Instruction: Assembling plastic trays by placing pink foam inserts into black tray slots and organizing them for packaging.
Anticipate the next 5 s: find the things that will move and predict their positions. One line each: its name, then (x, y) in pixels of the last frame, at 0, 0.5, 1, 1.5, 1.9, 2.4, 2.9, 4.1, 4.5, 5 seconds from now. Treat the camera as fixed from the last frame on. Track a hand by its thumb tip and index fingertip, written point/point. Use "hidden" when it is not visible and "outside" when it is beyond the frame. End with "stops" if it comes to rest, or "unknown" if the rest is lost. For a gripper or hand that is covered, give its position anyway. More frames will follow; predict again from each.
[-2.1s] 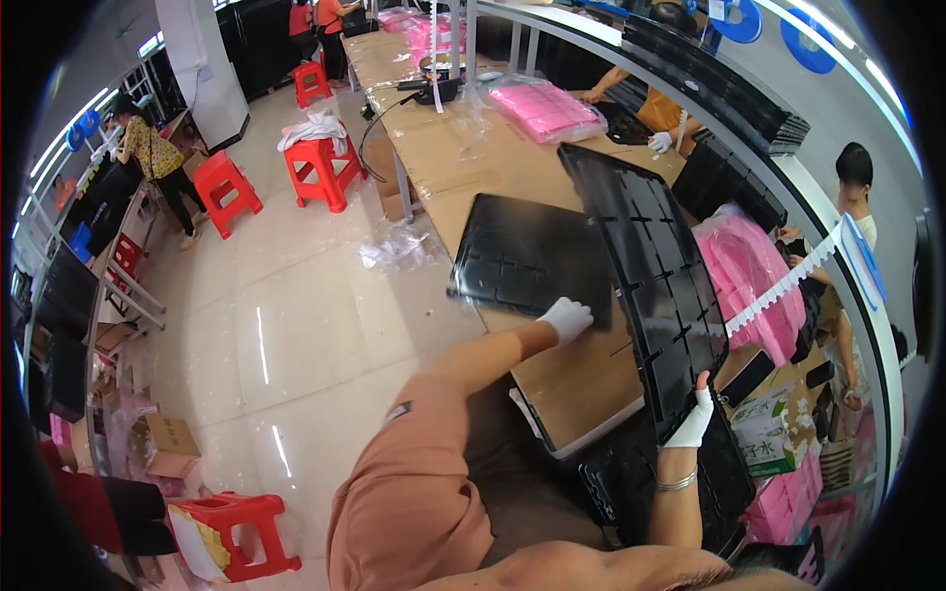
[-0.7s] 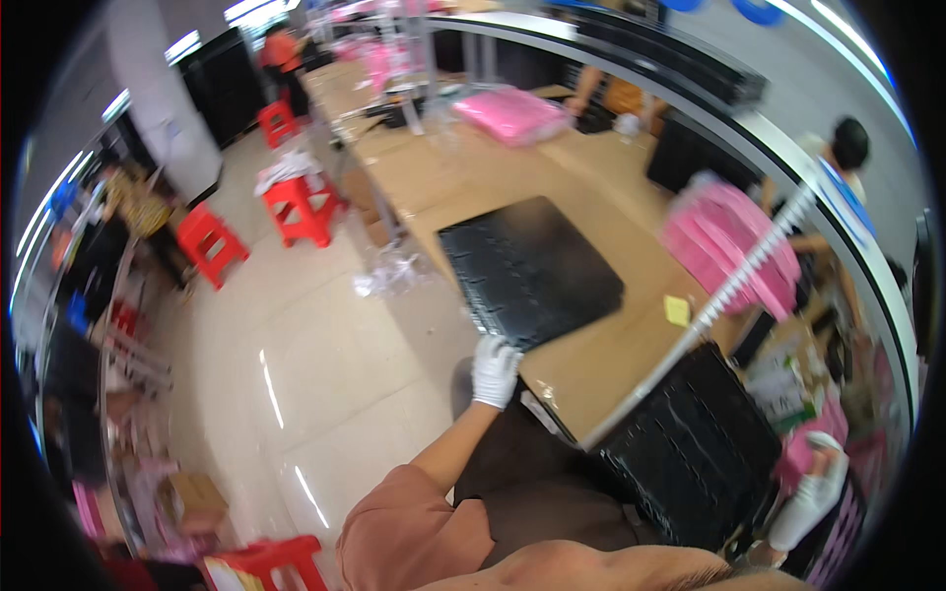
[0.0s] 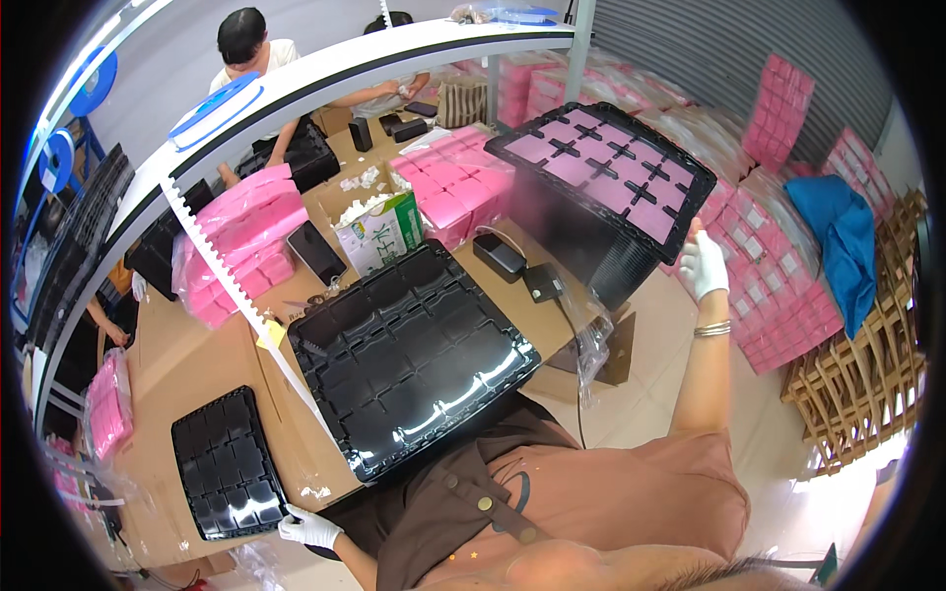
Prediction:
black plastic tray: (229, 462) (216, 478) (180, 445) stops
black tray with pink foam lining: (602, 170) (579, 179) (290, 408) (128, 550) (210, 483) (217, 473) (218, 477) (246, 286) (252, 265) (252, 265)
left hand: (287, 506)/(294, 518) (286, 519)/(274, 524) (275, 503)/(268, 488) (188, 579)/(167, 584) (254, 483)/(238, 456) (278, 465)/(264, 451) (272, 467)/(257, 443) (272, 387)/(279, 385) (289, 398)/(292, 395) (287, 397)/(291, 394)
right hand: (697, 229)/(693, 237) (670, 245)/(668, 230) (420, 352)/(410, 332) (434, 372)/(424, 371) (441, 411)/(429, 407) (440, 409)/(432, 406) (435, 408)/(431, 406) (437, 413)/(432, 412) stops

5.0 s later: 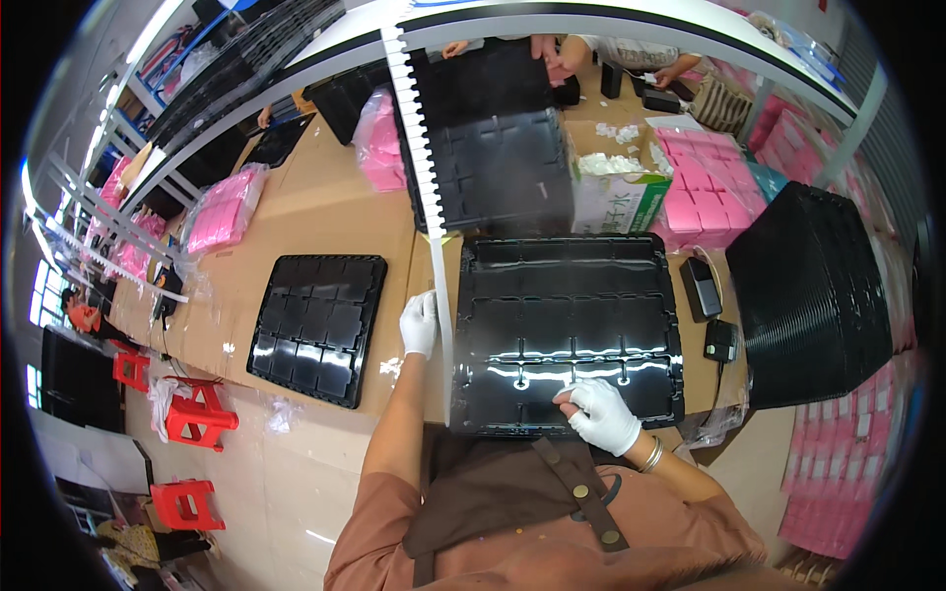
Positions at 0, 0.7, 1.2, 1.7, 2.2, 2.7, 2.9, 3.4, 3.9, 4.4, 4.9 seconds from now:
white strip of adhesive tabs: (432, 214) (429, 192) (406, 207) (364, 216) (421, 189) (390, 207) (422, 193) (390, 213) (407, 239) (402, 258) (398, 271)
left hand: (428, 295)/(433, 293) (433, 222)/(442, 221) (421, 349)/(432, 339) (344, 439)/(350, 445) (394, 322)/(401, 309) (420, 314)/(429, 305) (396, 323)/(409, 316) (418, 343)/(421, 332) (446, 347)/(454, 342) (395, 350)/(404, 340) (409, 364)/(421, 357)
right hand: (566, 408)/(563, 405) (578, 361)/(574, 359) outside outside (461, 264)/(457, 260) (456, 328)/(456, 325) (479, 296)/(481, 291) (503, 244)/(505, 244) (471, 352)/(473, 348) (494, 390)/(495, 386) (500, 398)/(503, 397)

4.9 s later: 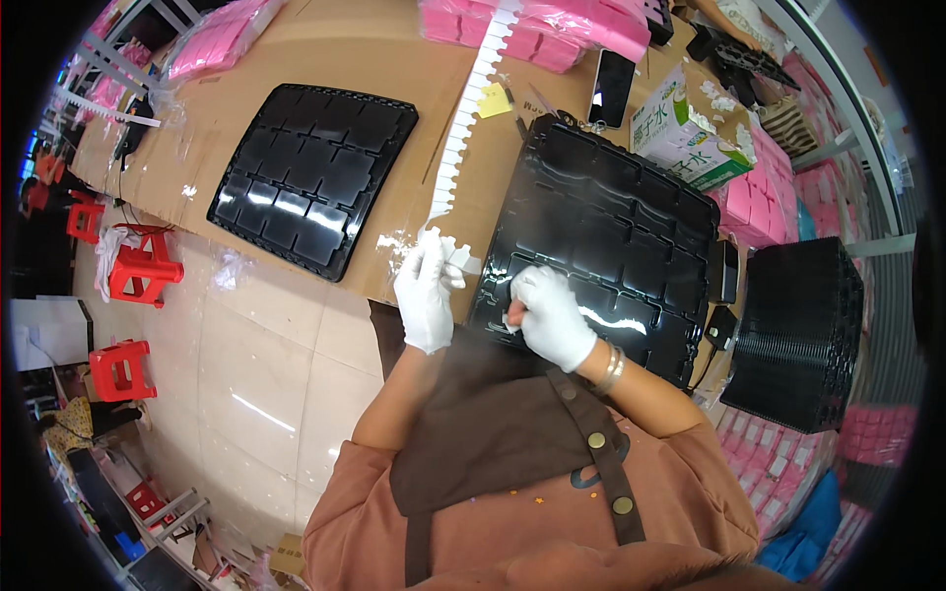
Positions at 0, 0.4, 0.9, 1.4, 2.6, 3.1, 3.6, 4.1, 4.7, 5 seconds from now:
white strip of adhesive tabs: (463, 126) (483, 128) (528, 93) (560, 85) (532, 79) (537, 107) (551, 94) (597, 99) (616, 55) (531, 22)
left hand: (430, 243)/(444, 238) (479, 272)/(490, 268) (460, 251)/(463, 232) (458, 250)/(469, 246) (468, 251)/(480, 250) (504, 269)/(514, 267) (467, 247)/(479, 240) (474, 253)/(485, 249) (416, 251)/(428, 254) (403, 272)/(414, 276)
right hand: (519, 310)/(525, 310) (508, 281)/(512, 277) (577, 285)/(581, 284) (697, 212)/(699, 213) (712, 216)/(714, 217) (533, 280)/(535, 277) (695, 300)/(699, 300) (669, 356)/(672, 353) (731, 130)/(731, 125) (744, 174)/(745, 175)

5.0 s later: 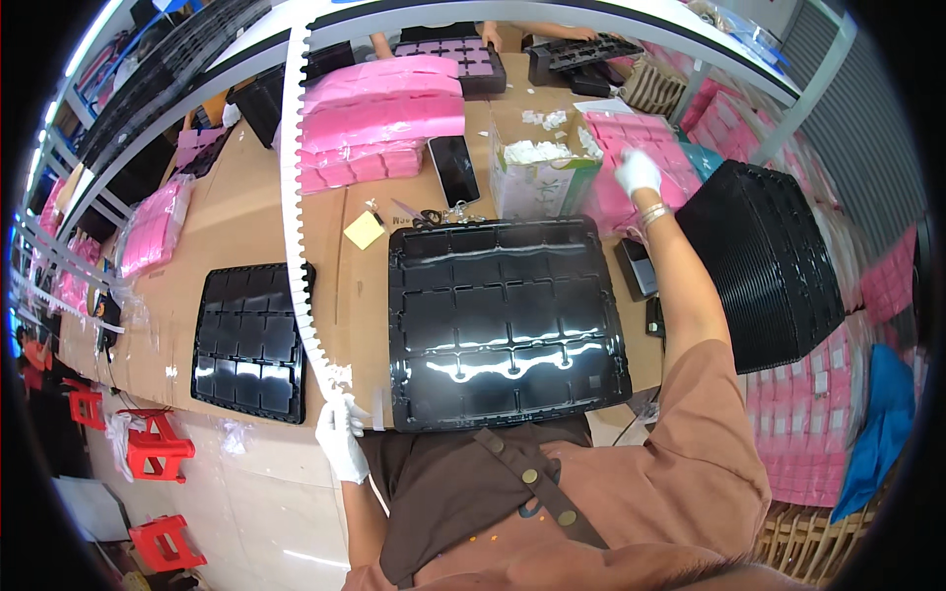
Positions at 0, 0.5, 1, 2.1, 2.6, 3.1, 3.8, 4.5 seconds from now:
white strip of adhesive tabs: (291, 207) (361, 186) stops
pink foam insert sheet: (639, 155) (629, 140) (489, 293) (486, 296) (507, 317) stops
left hand: (339, 400)/(351, 401) (352, 392)/(339, 379) (435, 318)/(445, 318) (414, 308)/(412, 297) (421, 313)/(409, 284) (438, 311)/(418, 285) (449, 341)/(427, 299) (455, 277)/(424, 245)
right hand: (612, 166)/(615, 166) (651, 147)/(646, 152) (554, 321)/(566, 302) (569, 303)/(573, 295) (596, 354)/(599, 323) (594, 346)/(603, 319) (585, 315)/(604, 271) (551, 283)/(571, 237)

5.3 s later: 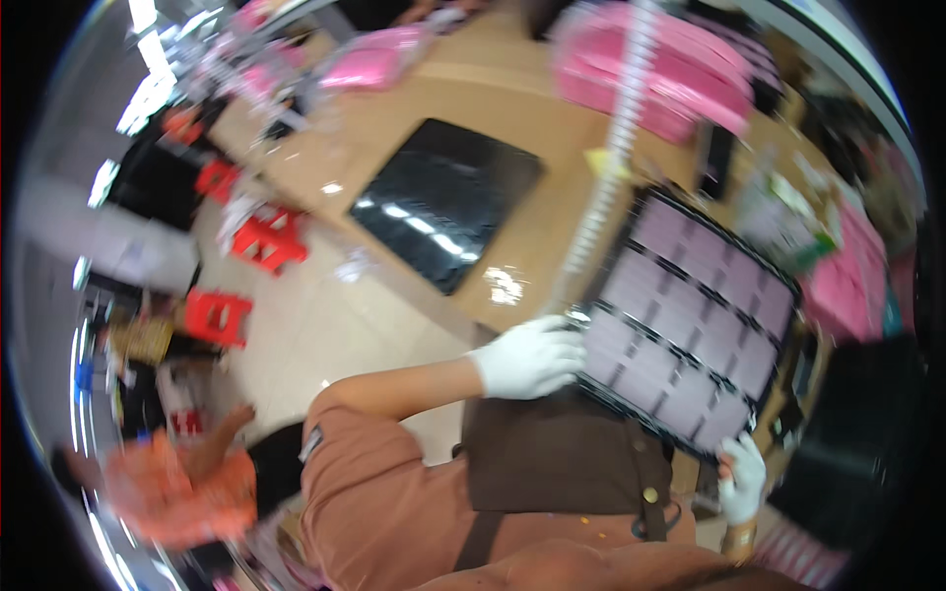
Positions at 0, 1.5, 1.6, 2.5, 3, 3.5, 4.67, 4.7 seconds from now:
black plastic tray: (684, 322) (434, 195) stops
white strip of adhesive tabs: (618, 155) (618, 155) (618, 155) (618, 155) (594, 159) (513, 170) (513, 144) (509, 143)
left hand: (569, 378)/(582, 356) (475, 259)/(473, 245) (474, 259)/(468, 244) (469, 263)/(465, 248) (562, 273)/(560, 279) (542, 304)/(565, 320) (537, 278)/(543, 270) (536, 278)/(543, 270)
right hand: (723, 461)/(727, 448) (660, 391)/(665, 375) (659, 392)/(664, 376) (652, 401)/(657, 385) (659, 383)/(660, 372) (578, 314)/(577, 315) (668, 218)/(667, 216) (667, 215)/(667, 213)

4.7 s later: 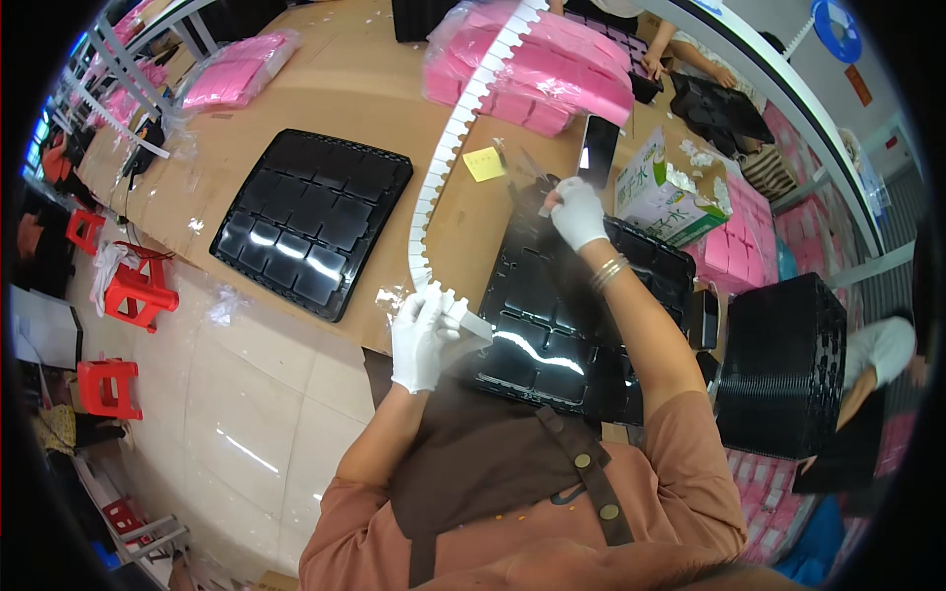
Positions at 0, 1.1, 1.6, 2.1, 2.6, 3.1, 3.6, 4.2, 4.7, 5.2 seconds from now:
white strip of adhesive tabs: (440, 163) (425, 227) (386, 250) (401, 262) (556, 225) (623, 177) (620, 166) (709, 235) (678, 244) (667, 269)
left hand: (434, 294)/(437, 284) (453, 299)/(467, 300) (409, 299)/(418, 295) (448, 319)/(458, 316) (446, 304)/(454, 297) (444, 301)/(451, 294) (447, 297)/(455, 291) (485, 319)/(493, 317) (465, 322)/(476, 320) (501, 332)/(508, 327)
right hand: (555, 208)/(555, 206) (499, 327)/(503, 323) (503, 353)/(505, 352) (500, 337)/(506, 335) (567, 330)/(570, 332) (675, 267)/(677, 267) (672, 265)/(676, 264) (671, 268)/(672, 268) (671, 266)/(674, 264) (551, 337)/(551, 334)

